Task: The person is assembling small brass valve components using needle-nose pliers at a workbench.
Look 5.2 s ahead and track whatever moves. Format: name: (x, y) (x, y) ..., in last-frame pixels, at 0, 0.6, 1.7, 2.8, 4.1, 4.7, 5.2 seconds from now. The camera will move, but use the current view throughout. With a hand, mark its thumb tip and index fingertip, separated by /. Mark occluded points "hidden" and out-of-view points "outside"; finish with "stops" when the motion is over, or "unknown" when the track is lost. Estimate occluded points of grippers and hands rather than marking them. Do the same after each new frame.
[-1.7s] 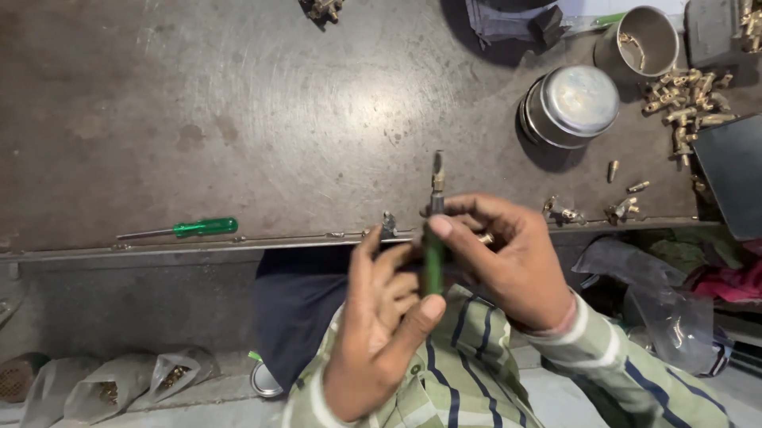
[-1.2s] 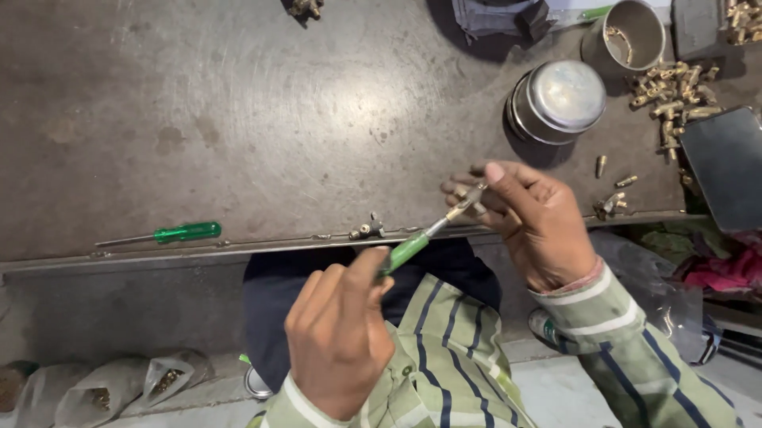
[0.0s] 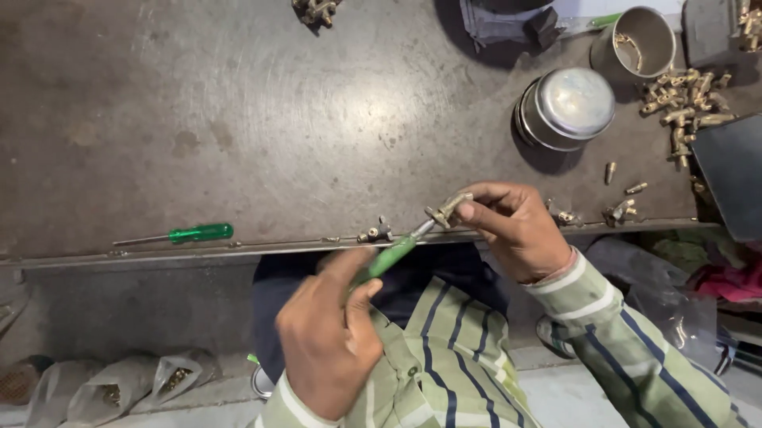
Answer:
green-handled tool: (391, 256) (406, 267) (379, 276) (304, 257) (323, 281) (419, 255) (506, 303)
brass valve body: (448, 210) (455, 211) (442, 234) hidden hidden hidden hidden
brass valve body: (377, 232) (377, 232) (377, 232) (368, 233) (356, 245) (446, 278) (514, 260)
left hand: (356, 284)/(352, 239) (386, 287)/(378, 245) (358, 294)/(350, 256) (295, 273)/(268, 239) (313, 307)/(300, 281) (403, 272)/(372, 225) (380, 281)/(400, 218)
right hand: (466, 210)/(454, 205) (472, 208)/(457, 201) (459, 231)/(446, 220) (384, 237)/(366, 226) (440, 188)/(424, 190) (435, 245)/(411, 228) (466, 261)/(441, 228)

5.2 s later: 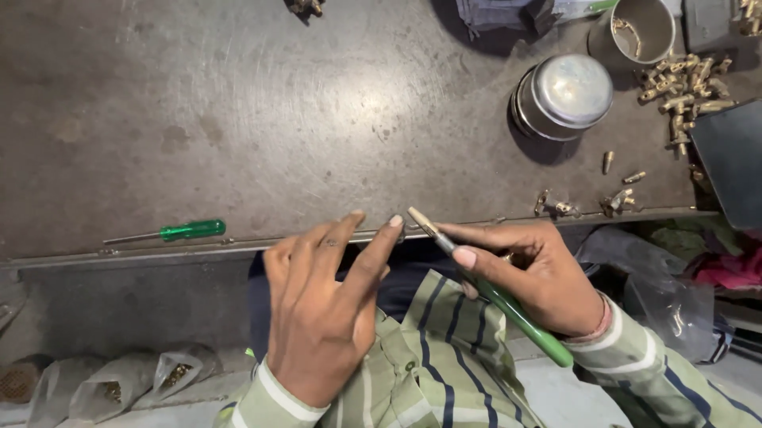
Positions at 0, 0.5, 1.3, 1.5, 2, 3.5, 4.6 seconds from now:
green-handled tool: (502, 300) (504, 303) (380, 247) (399, 235) (372, 257) (388, 243) (316, 121)
brass valve body: (510, 258) (508, 258) (466, 185) (446, 196) (436, 210) (443, 205) (427, 133)
left hand: (374, 280)/(392, 216) (377, 273)/(403, 212) (347, 272)/(341, 242) (359, 276)/(365, 237) (349, 271)/(335, 233) (359, 274)/(354, 246) (341, 154)/(262, 84)
right hand: (462, 258)/(436, 224) (464, 255)/(434, 228) (496, 162)/(473, 155) (466, 186)/(444, 170) (465, 206)/(449, 175) (464, 192)/(448, 186) (437, 128)/(421, 130)

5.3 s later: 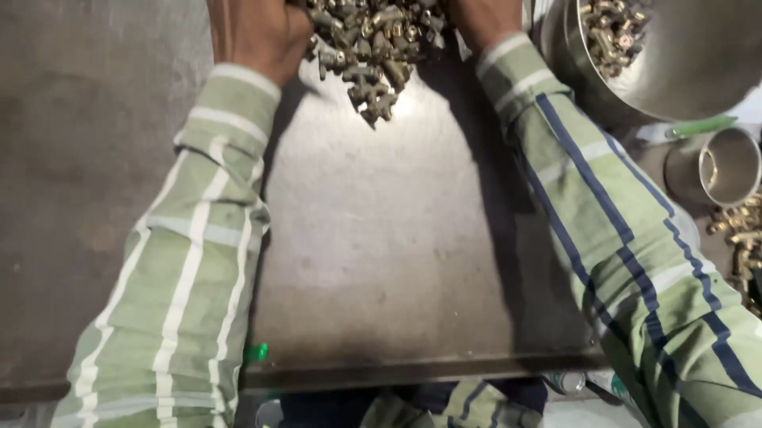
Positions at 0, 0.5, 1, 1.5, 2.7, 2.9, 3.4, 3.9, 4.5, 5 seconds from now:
green-handled tool: hidden hidden hidden (399, 139) (258, 368) (263, 400) (236, 402) (180, 406) (342, 360) (410, 346)
pile of brass valves: (375, 42) (382, 40) (413, 66) (428, 219) (426, 257) stops
small tapered brass plug: hidden hidden hidden hidden (528, 333) (528, 333) (528, 333) (528, 333) (549, 235) (614, 347)
right hand: outside outside outside (460, 148)/(459, 118) (531, 379)/(534, 401) (513, 393)/(512, 405) (491, 353)/(491, 354) (545, 330)/(546, 321) (518, 180)/(523, 169) (521, 225)/(515, 209)

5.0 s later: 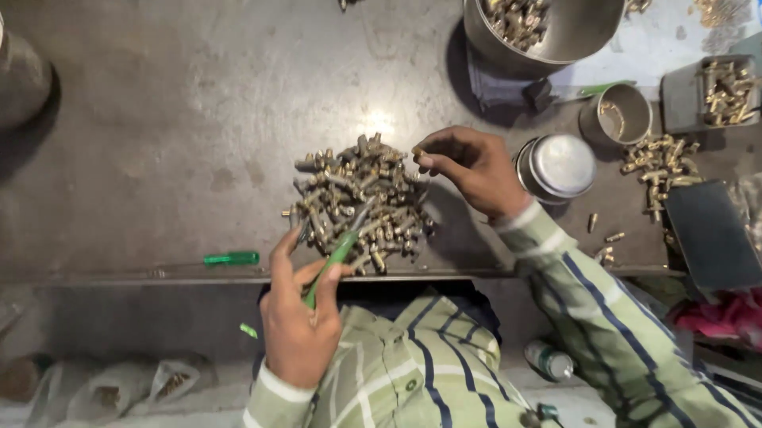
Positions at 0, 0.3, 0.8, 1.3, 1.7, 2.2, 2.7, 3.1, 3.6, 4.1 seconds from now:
green-handled tool: (338, 253) (366, 260) (374, 291) (344, 270) (318, 278) (300, 253) (376, 287) (338, 348) (346, 311) (392, 298)
small tapered brass plug: (420, 156) (404, 227) (424, 252) (391, 224) (362, 213) (329, 185) hidden hidden hidden (406, 248)
brass valve body: (346, 4) hidden hidden hidden (394, 10) (369, 63) (422, 250) (384, 309) (381, 273) (434, 294)
left hand: (337, 264)/(301, 225) (362, 272)/(340, 219) (369, 305)/(354, 257) (339, 286)/(318, 241) (315, 294)/(291, 246) (299, 259)/(262, 224) (362, 306)/(353, 264) (335, 356)/(312, 313) (338, 325)/(322, 300) (381, 300)/(359, 253)
right hand: (425, 160)/(421, 149) (430, 221)/(420, 208) (424, 269)/(412, 261) (430, 163)/(429, 153) (376, 12)/(380, 9) (378, 75)/(375, 58) (433, 245)/(421, 231) (402, 295)/(385, 275) (388, 260)/(382, 243) (418, 269)/(397, 255)

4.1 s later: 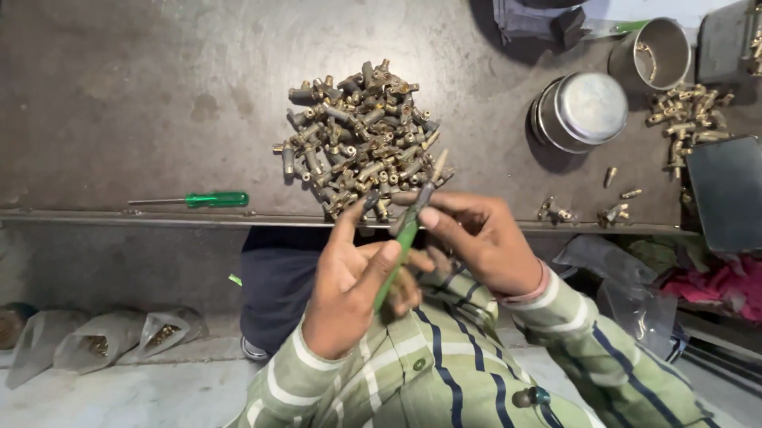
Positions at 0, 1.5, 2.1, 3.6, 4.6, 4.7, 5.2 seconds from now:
green-handled tool: (401, 244) (434, 194) (442, 188) (412, 201) (422, 220) (420, 208) (410, 216)
small tapered brass plug: (441, 162) (459, 106) hidden hidden hidden hidden hidden
brass valve body: (458, 232) (481, 181) (481, 163) (450, 166) (463, 174) (462, 168) (464, 166)
left hand: (390, 243)/(364, 195) (430, 237)/(387, 169) (382, 223)/(405, 188) (388, 230)/(390, 191) (401, 236)/(396, 204) (403, 226)/(404, 195) (402, 229)/(394, 189)
right hand: (432, 212)/(408, 198) (447, 176)/(442, 165) (512, 145)/(485, 131) (466, 165)/(449, 152) (480, 170)/(466, 162) (482, 166)/(470, 158) (487, 166)/(473, 156)

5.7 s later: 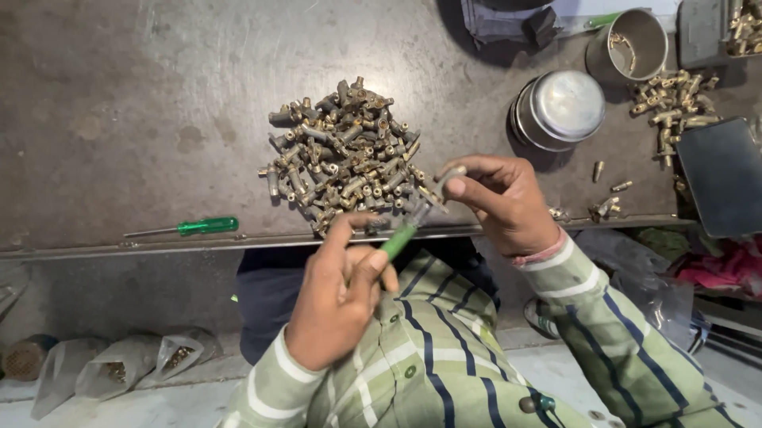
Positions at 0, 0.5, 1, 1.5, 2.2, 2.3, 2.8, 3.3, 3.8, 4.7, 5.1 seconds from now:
green-handled tool: (399, 239) (411, 238) (429, 192) (375, 224) (345, 278) (322, 293) (369, 259) (451, 261) (495, 293) (379, 215) (405, 220)
small tapered brass plug: hidden hidden hidden hidden hidden hidden (405, 212) (440, 169) (420, 216) (424, 139) (452, 188)
brass valve body: (441, 190) (458, 190) (477, 173) (439, 180) (393, 226) (367, 248) (422, 196) (484, 230) (501, 249) (447, 202) (465, 177)
left hand: (380, 256)/(380, 224) (390, 256)/(392, 218) (399, 211)/(393, 159) (364, 241)/(351, 193) (336, 293)/(320, 251) (308, 309)/(295, 276) (351, 279)/(330, 241) (400, 272)/(375, 208) (364, 264)/(404, 199) (364, 250)/(337, 210) (363, 270)/(380, 234)
right hand: (461, 186)/(449, 175) (474, 191)/(459, 179) (489, 160)/(481, 155) (451, 194)/(449, 185) (407, 242)/(407, 227) (415, 227)/(409, 214) (417, 201)/(409, 181) (444, 222)/(422, 205) (455, 247)/(430, 222) (425, 190)/(407, 185) (491, 156)/(468, 154)

